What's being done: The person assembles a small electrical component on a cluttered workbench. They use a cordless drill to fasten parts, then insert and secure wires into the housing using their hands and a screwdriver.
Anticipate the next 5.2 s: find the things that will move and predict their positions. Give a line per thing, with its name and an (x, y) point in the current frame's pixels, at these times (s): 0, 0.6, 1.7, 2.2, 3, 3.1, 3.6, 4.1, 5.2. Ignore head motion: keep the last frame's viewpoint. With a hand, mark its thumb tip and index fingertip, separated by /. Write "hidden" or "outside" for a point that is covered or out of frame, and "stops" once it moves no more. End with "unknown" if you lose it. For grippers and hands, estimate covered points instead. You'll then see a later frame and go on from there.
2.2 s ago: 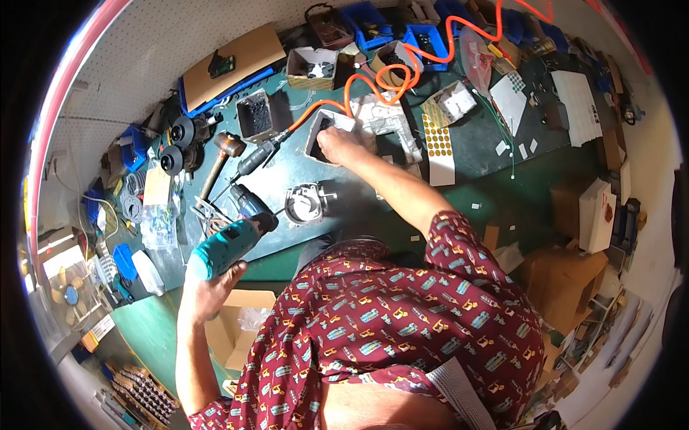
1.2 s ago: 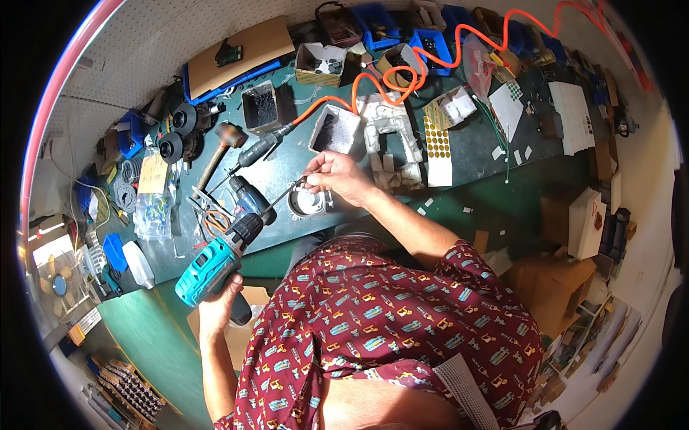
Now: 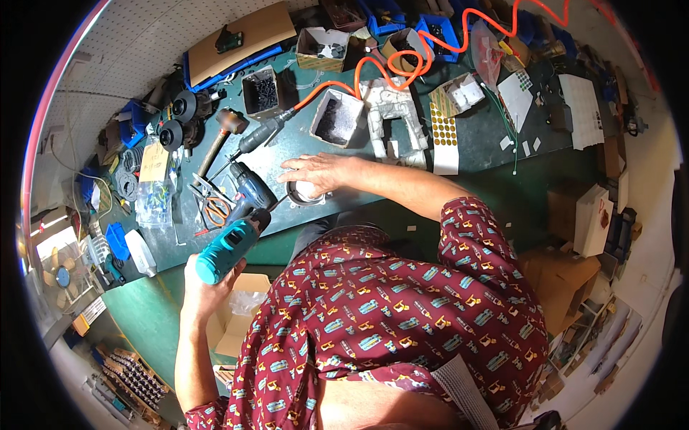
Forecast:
teal cordless drill: (228, 248) (245, 241) (243, 232) (232, 256) (226, 237) (224, 237) (242, 243) (262, 233) (208, 228)
left hand: (243, 263)/(236, 255) (244, 258)/(237, 247) (249, 252)/(239, 248) (252, 269)/(245, 266) (252, 250)/(243, 235) (250, 250)/(243, 238) (256, 258)/(251, 244) (268, 249)/(264, 232) (223, 245)/(207, 229)
right hand: (313, 192)/(283, 178) (310, 192)/(284, 180) (332, 132)/(329, 132) (338, 132)/(335, 132) (333, 152)/(326, 150) (334, 155)/(327, 153) (328, 188)/(315, 185) (312, 162)/(304, 148) (310, 171)/(310, 164)

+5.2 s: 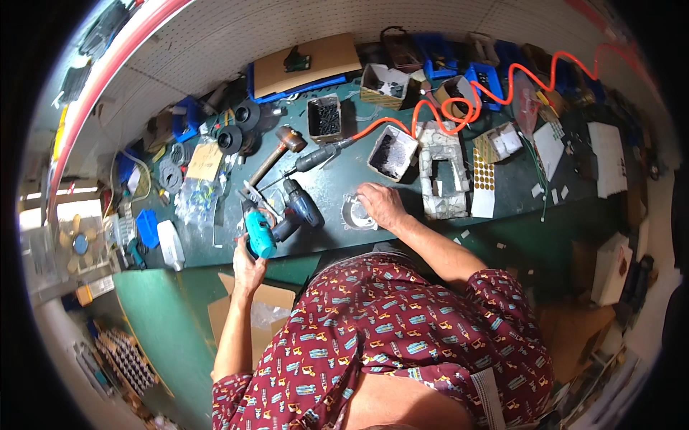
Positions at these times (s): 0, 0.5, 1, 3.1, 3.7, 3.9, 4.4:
teal cordless drill: (259, 232) (243, 222) stops
round metal housing: (360, 212) (369, 212) (370, 212) (349, 204) stops
pneumatic screwdriver with orange hose: (317, 158) (317, 158) (335, 155) (334, 186) (298, 211) (310, 211) (310, 213)
left hand: (263, 252)/(249, 234) (277, 206)/(268, 184) (328, 166)/(328, 150) (354, 184)/(355, 170) (322, 202)/(315, 187) (331, 207)/(326, 194) (335, 208)/(331, 201)
right hand: (361, 197)/(361, 191) (379, 206)/(382, 191) (387, 227)/(400, 207) (357, 216)/(369, 187) stops

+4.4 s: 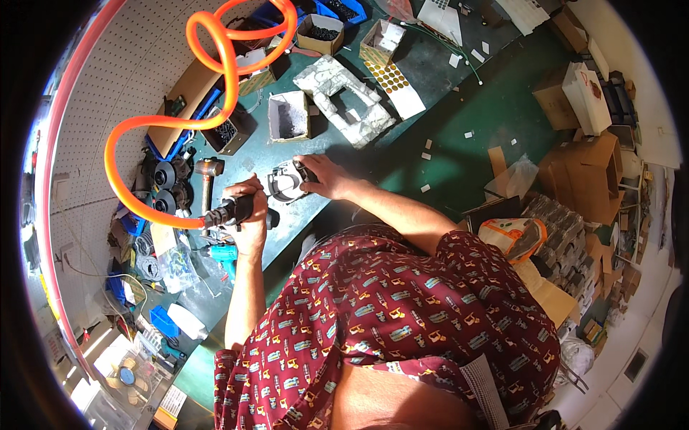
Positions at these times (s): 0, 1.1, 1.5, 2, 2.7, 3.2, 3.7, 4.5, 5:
round metal housing: (286, 182) (293, 174) (291, 177) (277, 188) (277, 185) (285, 184) (302, 179) (292, 181) (282, 189)
pneumatic screwdriver with orange hose: (234, 211) (271, 203) (271, 206) (210, 147) (272, 114) (269, 132) stops
left hand: (262, 193)/(251, 189) (293, 192)/(284, 183) (296, 196)/(285, 191) (238, 156)/(230, 143) (277, 123)/(264, 117) (208, 197)/(208, 196) (208, 274)/(208, 272) (187, 285)/(190, 283) (157, 319)/(154, 314)
right hand: (304, 190)/(298, 158) (304, 186)/(299, 154) (304, 191)/(300, 158) (304, 189)/(297, 158) (312, 187)/(311, 159) (317, 184)/(316, 155) (328, 176)/(328, 151) (318, 180)/(319, 154) (303, 172)/(307, 147)

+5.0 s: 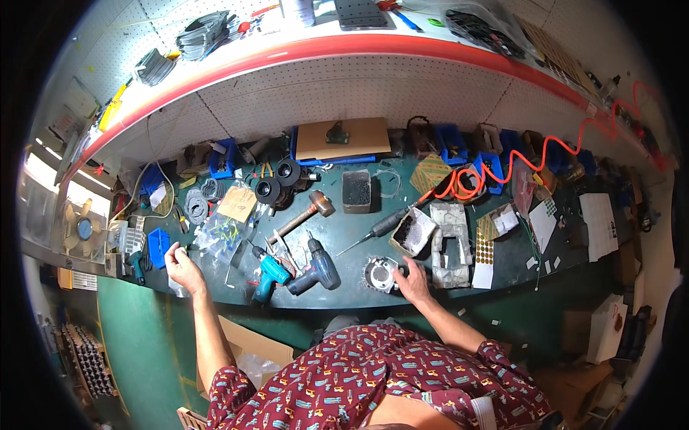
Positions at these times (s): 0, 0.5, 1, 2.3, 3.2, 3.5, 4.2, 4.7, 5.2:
round metal housing: (381, 274) (403, 275) (403, 275) (387, 272) stops
yellow-green wire with connector: (185, 249) (337, 264) (361, 267) (351, 264) (342, 272) (344, 273) (338, 278) (339, 276) (347, 275)
left hand: (177, 249)/(176, 242) (285, 271)/(288, 268) (357, 273)/(358, 263) (355, 269)/(350, 271) (354, 266)/(351, 272) (354, 267)/(351, 274) (351, 273)/(349, 279) (351, 275)/(346, 279) (350, 276)/(344, 273)
right hand: (392, 272)/(404, 257) (401, 240)/(374, 244) (366, 271)/(363, 263) (388, 270)/(392, 253) (386, 269)/(389, 252) (387, 270)/(388, 251) stops

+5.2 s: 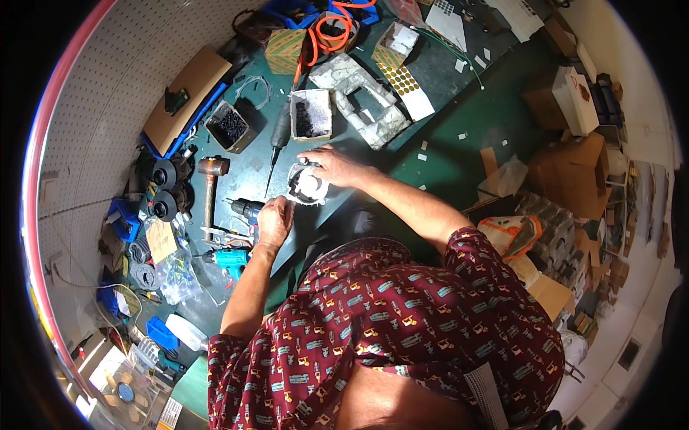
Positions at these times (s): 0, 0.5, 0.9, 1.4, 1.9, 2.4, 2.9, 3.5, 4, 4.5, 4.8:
round metal housing: (308, 184) (309, 180) (307, 184) (308, 182) (308, 184) (308, 183) (311, 184) (317, 183) (323, 175) (312, 182) (303, 190)
yellow-green wire with connector: (289, 206) (289, 199) (289, 211) (287, 203) (288, 205) (290, 207) (288, 248) (290, 208) (262, 219) stops
flat metal wrench: (223, 231) (223, 231) (223, 231) (223, 231) (223, 231) (223, 231) (223, 231) (223, 231) (225, 240) (198, 240) (252, 242)
left hand: (292, 205)/(285, 207) (290, 201)/(285, 201) (288, 201)/(295, 210) (290, 199)/(292, 211) (290, 203)/(295, 213) (294, 206)/(287, 209) (293, 203)/(300, 209) (297, 203)/(300, 205) (232, 238)/(226, 244) (201, 233)/(202, 235) (254, 235)/(257, 229)
right hand: (314, 171)/(299, 156) (315, 169)/(302, 153) (312, 172)/(297, 157) (313, 171)/(298, 155) (310, 172)/(295, 158) (311, 171)/(295, 158) (314, 170)/(298, 158) (321, 170)/(306, 156) (329, 166)/(316, 150) (320, 169)/(309, 146) (305, 179)/(291, 158)

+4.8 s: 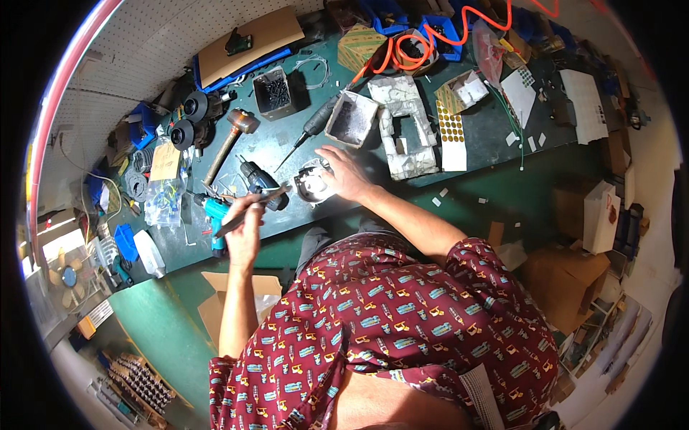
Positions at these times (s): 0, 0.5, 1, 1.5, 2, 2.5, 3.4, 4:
round metal housing: (315, 183) (305, 186) (303, 186) (303, 185) (301, 185) (300, 186) (301, 184) (298, 190)
flat metal wrench: (248, 210) (273, 180) (294, 226) (271, 175) (288, 225) (265, 180) (272, 213) (266, 179)
left hand: (253, 204)/(257, 200) (284, 178)/(281, 180) (296, 214)/(293, 208) (280, 172)/(277, 176) (291, 212)/(289, 205) (277, 180)/(276, 178) (281, 205)/(279, 198) (278, 180)/(276, 183)
right hand: (322, 173)/(319, 149) (312, 175)/(307, 156) (310, 175)/(307, 157) stops

